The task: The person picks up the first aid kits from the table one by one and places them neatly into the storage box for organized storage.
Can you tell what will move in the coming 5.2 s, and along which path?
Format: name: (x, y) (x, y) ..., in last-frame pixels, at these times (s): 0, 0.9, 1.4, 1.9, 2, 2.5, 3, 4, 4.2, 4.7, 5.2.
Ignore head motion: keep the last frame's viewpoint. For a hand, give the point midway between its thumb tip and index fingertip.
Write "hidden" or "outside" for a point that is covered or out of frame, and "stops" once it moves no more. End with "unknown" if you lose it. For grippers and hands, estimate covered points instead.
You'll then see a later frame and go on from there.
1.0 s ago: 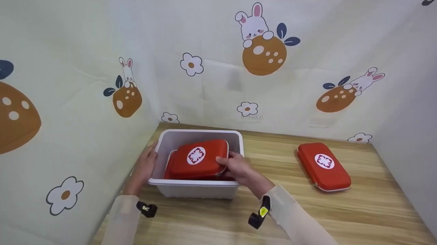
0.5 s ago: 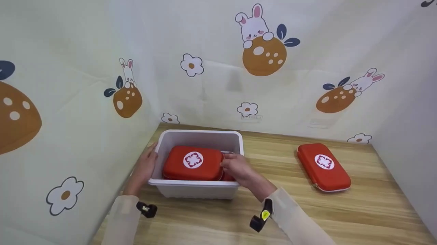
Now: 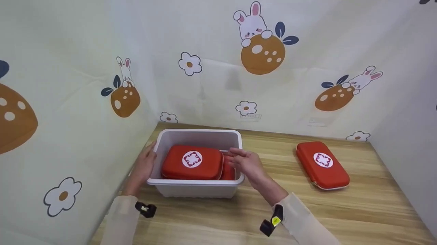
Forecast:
right hand: (228, 156) (266, 160) (292, 164) (311, 167) (317, 168) (334, 175) (334, 179) (334, 181) (335, 181) (331, 176) (327, 173)

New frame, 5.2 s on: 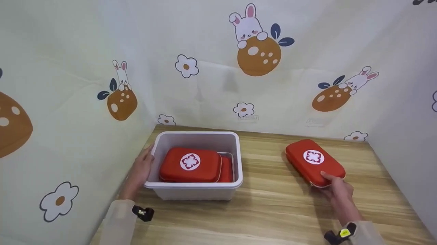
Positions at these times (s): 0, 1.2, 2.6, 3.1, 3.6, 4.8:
red first aid kit: (315, 162) (291, 147) (249, 145) (229, 146) (213, 150) (191, 158)
right hand: (325, 173) (307, 159) (273, 151) (253, 150) (236, 151) (214, 155)

